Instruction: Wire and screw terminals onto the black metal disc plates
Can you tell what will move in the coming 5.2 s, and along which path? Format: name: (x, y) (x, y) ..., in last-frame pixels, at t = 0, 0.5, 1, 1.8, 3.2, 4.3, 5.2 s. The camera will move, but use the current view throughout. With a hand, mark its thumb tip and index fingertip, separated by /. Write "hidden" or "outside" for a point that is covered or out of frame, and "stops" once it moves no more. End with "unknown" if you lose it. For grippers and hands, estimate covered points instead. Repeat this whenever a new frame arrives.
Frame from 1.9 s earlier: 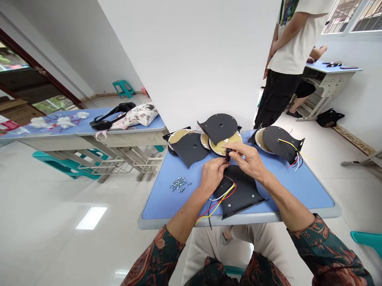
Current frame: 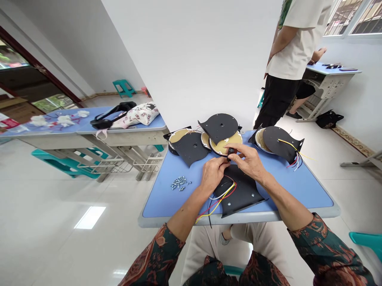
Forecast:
black disc plate with screws and wires: (238, 191) (240, 190) (240, 189) (239, 190) (234, 192) (247, 197) (247, 195)
left hand: (226, 164)/(230, 164) (227, 163)/(229, 163) (229, 163)/(230, 163) (226, 163)/(230, 164) (210, 217)/(219, 214) (242, 223)/(239, 208) (191, 180)/(194, 182)
right hand: (227, 154)/(224, 152) (229, 154)/(225, 148) (227, 155)/(227, 151) (227, 154)/(228, 150) (261, 201)/(262, 206) (280, 192)/(268, 192) (287, 200)/(271, 196)

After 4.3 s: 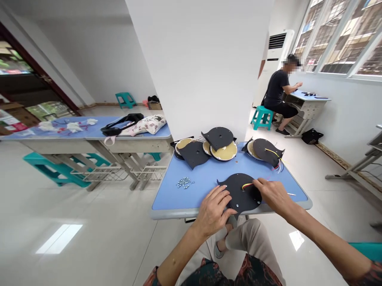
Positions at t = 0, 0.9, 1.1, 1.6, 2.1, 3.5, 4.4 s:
left hand: (238, 210)/(235, 199) (195, 180)/(197, 183) (207, 174)/(209, 176) (239, 173)/(240, 174) (238, 172)/(241, 175) (239, 173)/(242, 168) (241, 172)/(242, 165)
right hand: (268, 189)/(258, 190) (272, 195)/(260, 192) (273, 197)/(259, 193) (271, 198)/(257, 191) (272, 199)/(258, 192) (260, 144)/(256, 150) (259, 146)/(256, 153)

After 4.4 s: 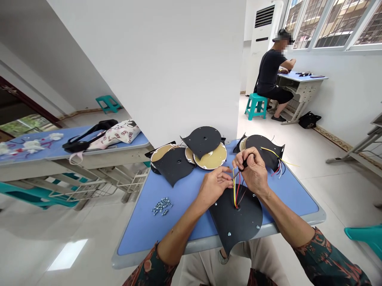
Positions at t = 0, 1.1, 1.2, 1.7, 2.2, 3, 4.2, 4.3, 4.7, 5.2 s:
black-handled screwdriver: (244, 165) (235, 167) (235, 167) (233, 169) (230, 174) (231, 170) (231, 169) (231, 170) (231, 170) (229, 173)
left hand: (231, 183)/(232, 173) (227, 183)/(235, 179) (227, 183)/(235, 178) (231, 184)/(233, 184) stops
right hand: (250, 154)/(247, 161) (232, 160)/(234, 166) (232, 161)/(234, 166) (228, 168)/(230, 172) (229, 166)/(222, 168) (228, 169)/(225, 167) (227, 169)/(226, 166) (230, 168)/(223, 166) (226, 171)/(229, 169) (227, 173)/(225, 167)

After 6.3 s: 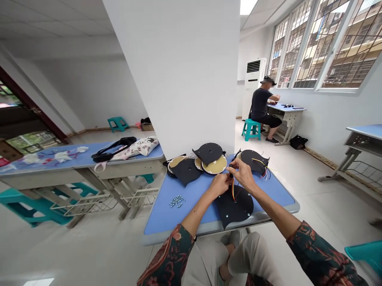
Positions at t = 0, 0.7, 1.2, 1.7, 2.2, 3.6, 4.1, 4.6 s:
black disc plate with screws and wires: (234, 206) (234, 205) (244, 206) (288, 220) (296, 152) (252, 154) (248, 165) (242, 183)
black-handled screwdriver: (232, 170) (256, 207) (277, 228) (322, 238) (316, 173) (268, 162) (267, 175) (265, 195)
black disc plate with colored wires: (254, 160) (254, 160) (254, 160) (254, 160) (253, 161) hidden (254, 179) (238, 204)
black disc plate with flange: (237, 157) (237, 157) (237, 157) (237, 157) (236, 158) hidden (234, 171) (221, 187)
left hand: (231, 182)/(233, 181) (218, 195)/(214, 190) (226, 205)/(226, 196) (244, 187)/(240, 188) (241, 160)/(233, 161) unknown
right hand: (226, 166)/(231, 167) (241, 205)/(253, 211) (249, 206)/(260, 209) (302, 219)/(303, 225) (303, 157)/(314, 166) (257, 153)/(259, 154) unknown

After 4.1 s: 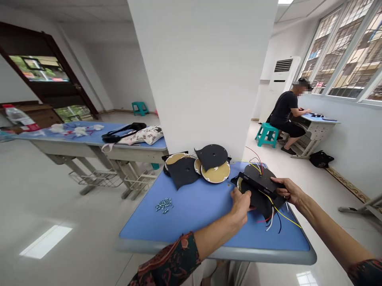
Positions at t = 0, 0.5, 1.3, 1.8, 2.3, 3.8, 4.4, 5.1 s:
black disc plate with screws and wires: (255, 183) (244, 205) (237, 206) (247, 184) (253, 170) (251, 173) stops
black-handled screwdriver: (277, 200) (271, 228) (265, 233) (267, 201) (268, 182) (224, 237) (227, 233) (227, 211)
black disc plate with colored wires: (260, 202) (232, 235) (190, 232) (193, 229) (191, 229) (184, 229) (185, 232) (183, 240)
black disc plate with flange: (237, 184) (215, 204) (192, 198) (194, 196) (194, 196) (190, 200) stops
left hand: (250, 191)/(244, 186) (226, 215)/(224, 208) (187, 217)/(184, 206) (186, 214)/(183, 204) (186, 213)/(184, 204) (170, 210)/(176, 194) (170, 244)/(189, 261) (199, 202)/(204, 199)

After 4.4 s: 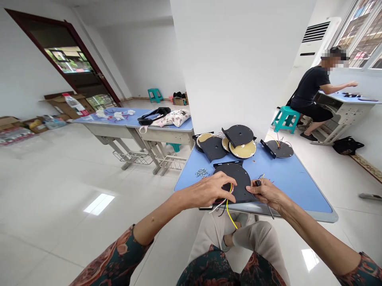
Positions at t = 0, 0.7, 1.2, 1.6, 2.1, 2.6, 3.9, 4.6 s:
black-handled screwdriver: (261, 191) (261, 175) (246, 156) (250, 153) (254, 155) (252, 155) (281, 131) (325, 194)
black disc plate with colored wires: (233, 184) (233, 187) (231, 185) (232, 182) (233, 182) (233, 181) (259, 172) (276, 172)
left hand: (220, 193)/(234, 204) (241, 165)/(242, 165) (240, 166)/(241, 172) (232, 176)/(237, 177) (230, 176)/(235, 173) (231, 177)/(232, 176) (250, 169)/(250, 169) (272, 173)/(272, 171)
right hand: (242, 189)/(257, 191) (249, 172)/(247, 174) (236, 154)/(236, 158) (234, 150)/(239, 156) (239, 153)/(242, 159) (239, 155)/(241, 159) (256, 131)/(265, 135) (302, 169)/(304, 179)

